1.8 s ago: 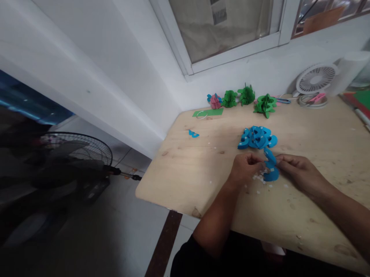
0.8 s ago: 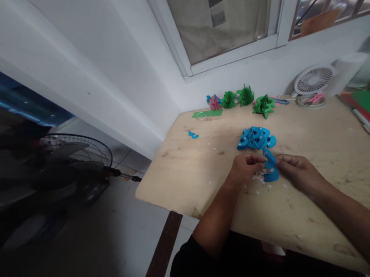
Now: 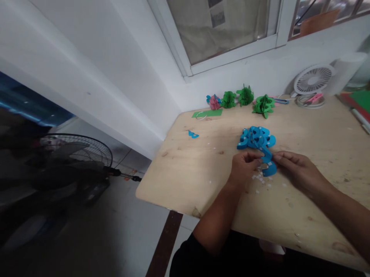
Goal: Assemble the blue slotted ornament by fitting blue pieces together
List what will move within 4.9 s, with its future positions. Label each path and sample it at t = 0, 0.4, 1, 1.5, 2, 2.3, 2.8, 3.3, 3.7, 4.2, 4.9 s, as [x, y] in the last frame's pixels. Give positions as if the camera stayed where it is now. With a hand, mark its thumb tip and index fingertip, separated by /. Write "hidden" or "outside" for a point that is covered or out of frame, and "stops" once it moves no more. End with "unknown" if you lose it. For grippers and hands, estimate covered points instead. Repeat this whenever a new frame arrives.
wavy blue paper ornament section: [269, 161] [269, 161] [272, 162] [274, 166] [274, 165] [273, 164] [271, 165] [274, 168] [271, 172] [272, 173] [274, 172]
left hand: [267, 159]/[263, 159] [267, 159]/[262, 159] [271, 162]/[264, 158] [272, 166]/[265, 161] [271, 164]/[265, 160] [270, 163]/[265, 159] [271, 159]/[266, 162] [277, 165]/[269, 166] [273, 158]/[264, 162] [265, 153]/[262, 161] [264, 158]/[265, 158]
right hand: [271, 156]/[270, 162] [269, 160]/[269, 162] [273, 157]/[273, 160] [273, 158]/[273, 163] [273, 158]/[273, 161] [274, 157]/[274, 160] [271, 158]/[271, 161] [270, 159]/[272, 164] [267, 163]/[268, 168] [267, 165]/[267, 168] [269, 161]/[269, 164]

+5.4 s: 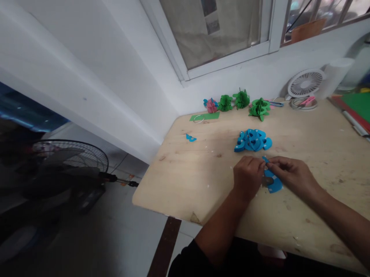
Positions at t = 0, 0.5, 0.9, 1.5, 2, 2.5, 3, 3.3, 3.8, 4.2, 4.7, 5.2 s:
wavy blue paper ornament section: [271, 175] [271, 177] [271, 176] [272, 176] [272, 176] [272, 176] [273, 176] [272, 177] [272, 175] [276, 168] [275, 167] [268, 163]
left hand: [264, 163]/[264, 164] [260, 164]/[264, 164] [262, 163]/[264, 164] [264, 162]/[264, 162] [263, 162]/[262, 164] [257, 162]/[256, 165] [262, 165]/[264, 164] [261, 165]/[262, 166] [258, 164]/[260, 167] [260, 168]/[260, 173] [272, 168]/[273, 170] [265, 163]/[264, 166]
right hand: [264, 164]/[265, 168] [265, 165]/[265, 170] [266, 166]/[265, 170] [263, 165]/[266, 171] [263, 165]/[265, 171] [263, 164]/[265, 170] [267, 164]/[265, 168] [267, 166]/[266, 171] [266, 164]/[267, 169] [270, 158]/[271, 160] [270, 157]/[273, 157] [269, 159]/[267, 165]

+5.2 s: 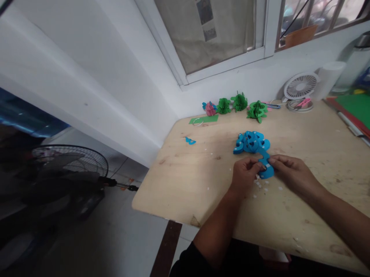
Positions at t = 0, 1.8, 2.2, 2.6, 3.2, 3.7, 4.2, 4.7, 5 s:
wavy blue paper ornament section: [267, 164] [271, 166] [268, 165] [268, 162] [269, 158] stops
left hand: [263, 164]/[263, 168] [272, 168]/[266, 162] [268, 167]/[262, 161] [276, 174]/[263, 156] [269, 173]/[264, 154] [268, 166]/[267, 166] stops

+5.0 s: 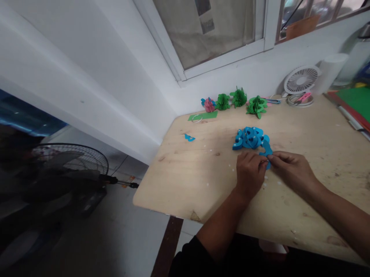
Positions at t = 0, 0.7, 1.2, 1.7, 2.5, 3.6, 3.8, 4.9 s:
left hand: [267, 161]/[267, 163] [264, 160]/[265, 159] [266, 159]/[266, 165] [266, 159]/[265, 163] [265, 161]/[266, 160] [266, 162]/[265, 155] [268, 163]/[268, 157] [265, 158]/[265, 155]
right hand: [264, 157]/[269, 165] [264, 156]/[268, 161] [264, 158]/[268, 163] [263, 157]/[267, 163] [264, 157]/[269, 164] [270, 150]/[278, 159] [271, 150]/[278, 160] [272, 152]/[270, 156]

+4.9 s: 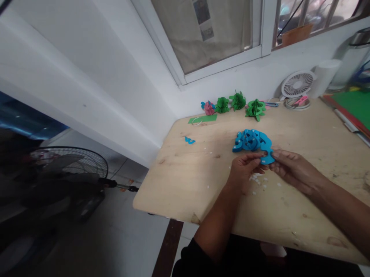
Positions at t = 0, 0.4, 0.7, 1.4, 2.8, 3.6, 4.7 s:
left hand: [264, 160]/[264, 157] [269, 162]/[265, 161] [267, 161]/[264, 161] [266, 160]/[262, 160] [266, 160]/[261, 162] [265, 158]/[260, 166] [269, 164]/[263, 158]
right hand: [271, 153]/[269, 158] [266, 158]/[268, 159] [269, 153]/[268, 161] [268, 153]/[270, 163] [265, 158]/[267, 163] [264, 157]/[267, 164] [269, 155]/[270, 162]

